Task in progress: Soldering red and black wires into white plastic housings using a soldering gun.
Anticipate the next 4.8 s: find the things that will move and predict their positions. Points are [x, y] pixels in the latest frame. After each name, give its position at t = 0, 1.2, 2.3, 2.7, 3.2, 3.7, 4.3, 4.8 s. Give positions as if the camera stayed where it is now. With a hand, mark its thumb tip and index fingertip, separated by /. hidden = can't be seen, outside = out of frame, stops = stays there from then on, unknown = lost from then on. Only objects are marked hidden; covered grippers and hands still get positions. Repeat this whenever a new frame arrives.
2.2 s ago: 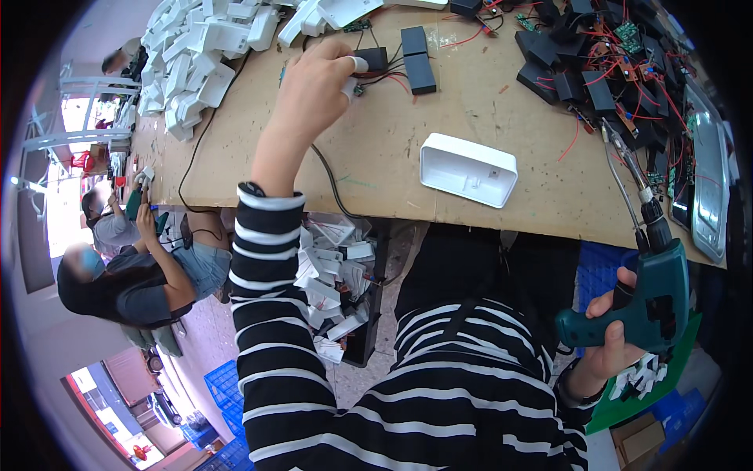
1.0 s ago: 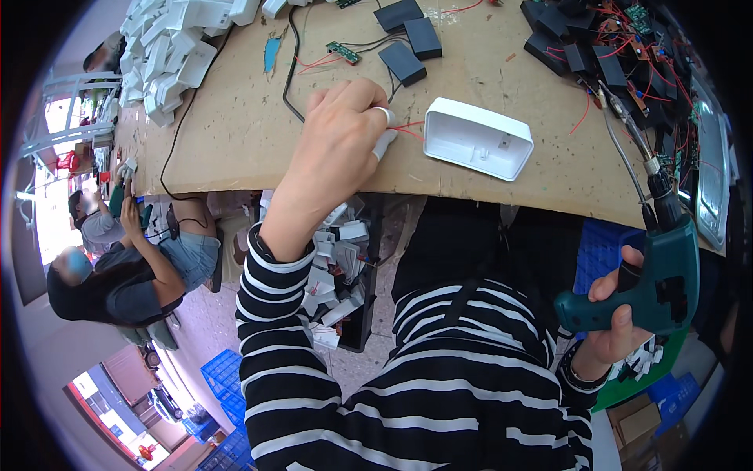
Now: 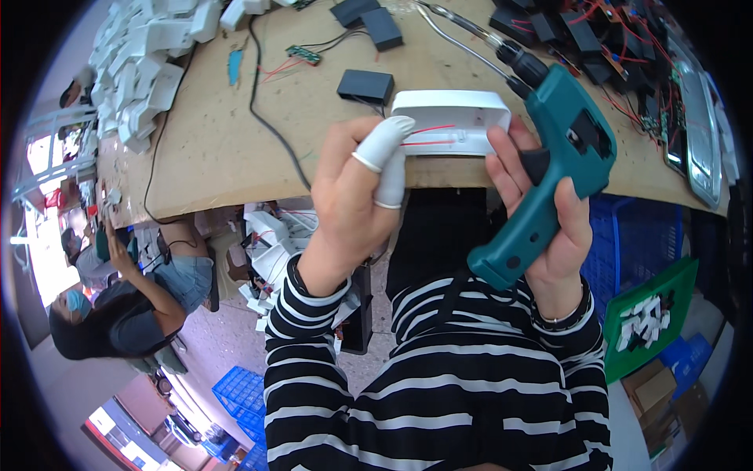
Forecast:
teal soldering gun: [567, 135] [625, 168] [612, 279] [608, 273] [608, 264] [609, 255] [618, 257] [613, 248]
white plastic housing: [451, 122] [463, 113] [472, 105] [482, 107] [483, 104] stops
black battery with circuit board and red wires: [365, 87] [384, 99] [363, 101] [367, 112] stops
left hand: [393, 154]/[404, 127] [444, 162]/[452, 145] [459, 118]/[449, 109] [468, 123]/[464, 115] [466, 110]/[465, 102] [467, 110]/[463, 104] [471, 112]/[470, 98] [473, 115]/[467, 112]
right hand: [569, 172]/[540, 116] [621, 212]/[605, 142] [569, 325]/[579, 258] [559, 322]/[577, 255] unknown

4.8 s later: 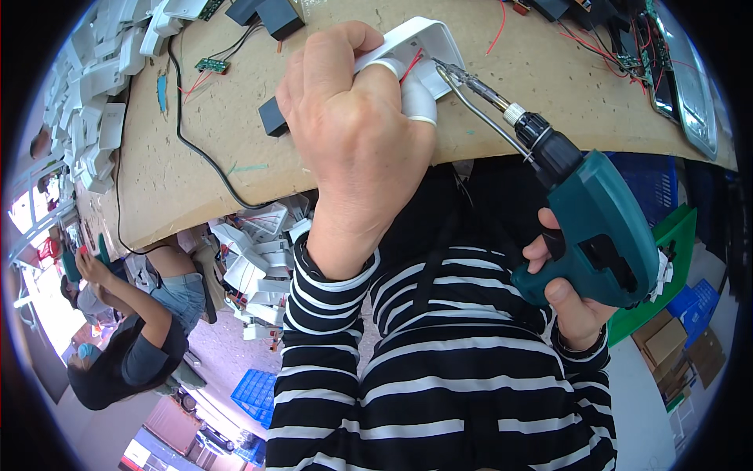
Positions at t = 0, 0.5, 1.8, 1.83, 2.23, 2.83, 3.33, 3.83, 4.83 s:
teal soldering gun: [600, 224] [595, 205] [598, 194] [599, 194] [599, 198] [592, 203] [597, 201] [604, 212] [629, 231]
left hand: [398, 86]/[388, 84] [398, 85]/[388, 79] [407, 87]/[400, 71] [407, 87]/[400, 71] [409, 85]/[400, 71] [403, 93]/[391, 77] [406, 87]/[394, 70] [405, 85]/[393, 73] [395, 92]/[383, 85]
right hand: [549, 290]/[570, 200] [556, 267]/[581, 180] [554, 260]/[574, 191] [553, 261]/[573, 191] [554, 265]/[580, 185] [546, 271]/[576, 189] [551, 269]/[582, 183] [559, 276]/[593, 188] [583, 297]/[613, 204]

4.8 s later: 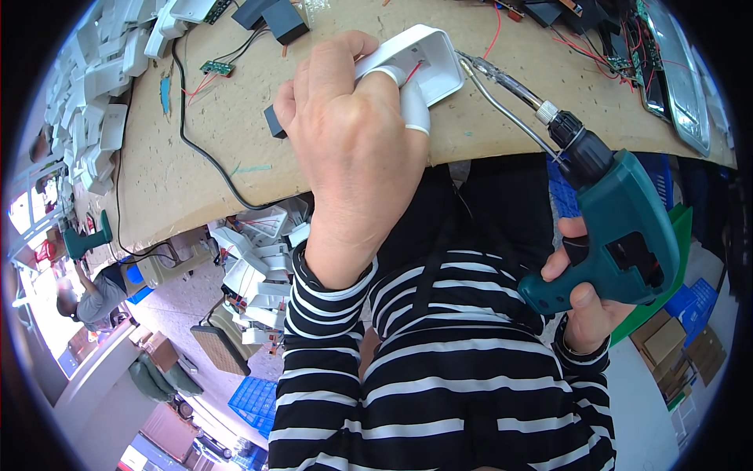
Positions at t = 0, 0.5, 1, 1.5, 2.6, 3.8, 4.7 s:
teal soldering gun: [624, 224] [621, 217] [617, 210] [607, 202] [600, 190] stops
black battery with circuit board and red wires: [277, 120] [280, 115] [283, 115] [289, 111] [289, 111] hidden [288, 111]
left hand: [397, 96]/[386, 88] [398, 82]/[396, 64] [400, 74]/[404, 63] [412, 87]/[406, 73] [414, 85]/[406, 76] unknown
right hand: [581, 288]/[608, 200] [579, 284]/[606, 195] [580, 275]/[593, 193] [569, 266]/[577, 188] [558, 250]/[581, 174] stops

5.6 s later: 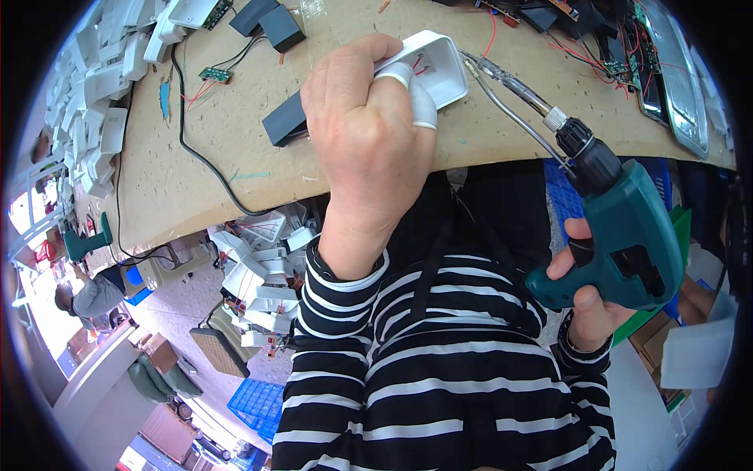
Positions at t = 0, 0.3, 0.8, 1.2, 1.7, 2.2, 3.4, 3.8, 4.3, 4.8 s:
teal soldering gun: [629, 233] [641, 216] [667, 207] [656, 200] [658, 186] [651, 177] [659, 187] [656, 182] [655, 180] [593, 84]
white plastic housing: [419, 73] [410, 74] [197, 180] [212, 319] [242, 309] hidden hidden hidden hidden hidden
white plastic housing: hidden hidden hidden hidden hidden [188, 0] [354, 89] [367, 96] stops
black battery with circuit board and red wires: [285, 120] [271, 123] [249, 214] hidden hidden hidden hidden hidden hidden hidden
black battery with circuit board and red wires: [282, 28] [282, 28] [282, 28] [282, 28] [282, 28] [282, 28] [282, 28] [295, 29] [272, 29] [241, 68]
left hand: [404, 93]/[396, 85] [416, 85]/[380, 32] [188, 200]/[182, 137] [208, 322]/[199, 293] [246, 328]/[224, 299] [151, 95]/[147, 76] [327, 82]/[313, 47] [207, 90]/[213, 87] [158, 36]/[129, 34] [239, 84]/[247, 56]
right hand: [587, 294]/[604, 208] [607, 273]/[616, 190] [634, 260]/[640, 180] [632, 248]/[631, 169] [628, 249]/[630, 159] [634, 246]/[631, 154] [637, 249]/[644, 160] [635, 247]/[637, 159] [639, 246]/[636, 154] [624, 154]/[550, 55]

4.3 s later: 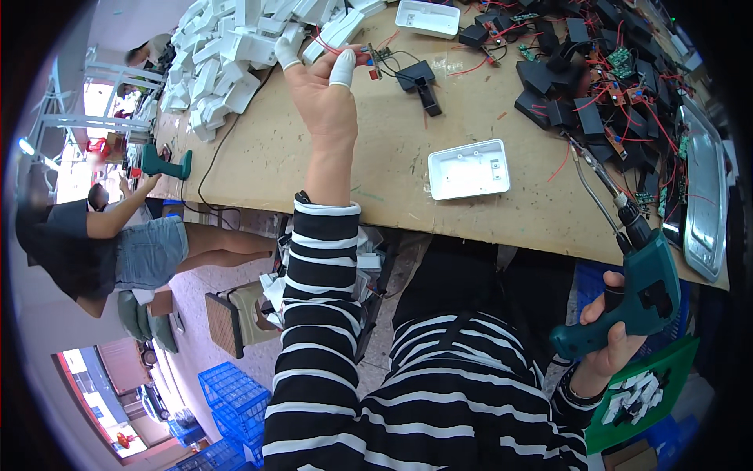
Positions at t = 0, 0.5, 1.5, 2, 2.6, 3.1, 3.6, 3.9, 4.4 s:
teal soldering gun: [645, 283] [610, 209] [594, 241] [575, 232] [578, 223] [618, 268] [569, 232] [573, 217] [597, 331]
white plastic housing: [468, 170] [468, 170] [468, 170] [468, 170] [468, 170] [468, 170] [479, 181] [487, 178] [492, 177]
black battery with circuit board and red wires: [428, 99] [412, 124] [405, 186] [408, 193] [416, 195] [404, 176] [392, 181] stops
left hand: [346, 54]/[319, 32] [403, 132]/[414, 116] [481, 229]/[487, 211] [485, 242]/[491, 222] [487, 254]/[498, 240] [477, 220]/[479, 209] [472, 200]/[476, 186] [477, 195]/[474, 184] [481, 197]/[474, 190]
right hand: [620, 326]/[638, 264] [613, 254]/[593, 185] [541, 270]/[582, 210] [505, 252]/[542, 210] [519, 248]/[556, 206] [561, 283]/[605, 246] [540, 262]/[553, 206] [542, 241]/[561, 190] [546, 350]/[578, 308]

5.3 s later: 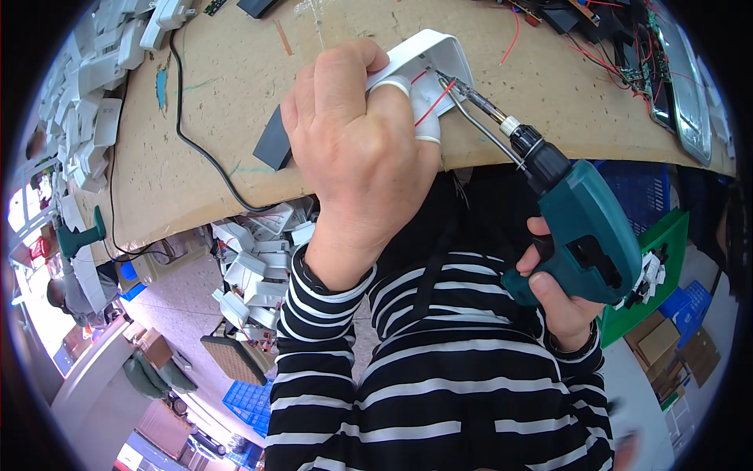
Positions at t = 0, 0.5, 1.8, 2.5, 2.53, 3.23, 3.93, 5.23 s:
teal soldering gun: [586, 230] [584, 217] [592, 216] [591, 220] [591, 220] [627, 248] [631, 247] [605, 231]
left hand: [398, 106]/[389, 89] [399, 101]/[390, 87] [406, 100]/[388, 97] [399, 103]/[387, 103] [399, 103]/[386, 102] [406, 115]/[393, 85] [405, 151]/[407, 136] [401, 90]/[395, 80]
right hand: [534, 279]/[564, 204] [536, 267]/[565, 193] [542, 270]/[567, 200] [541, 276]/[571, 200] [542, 276]/[571, 200] [576, 294]/[609, 225] [578, 293]/[617, 222] [554, 285]/[583, 204]

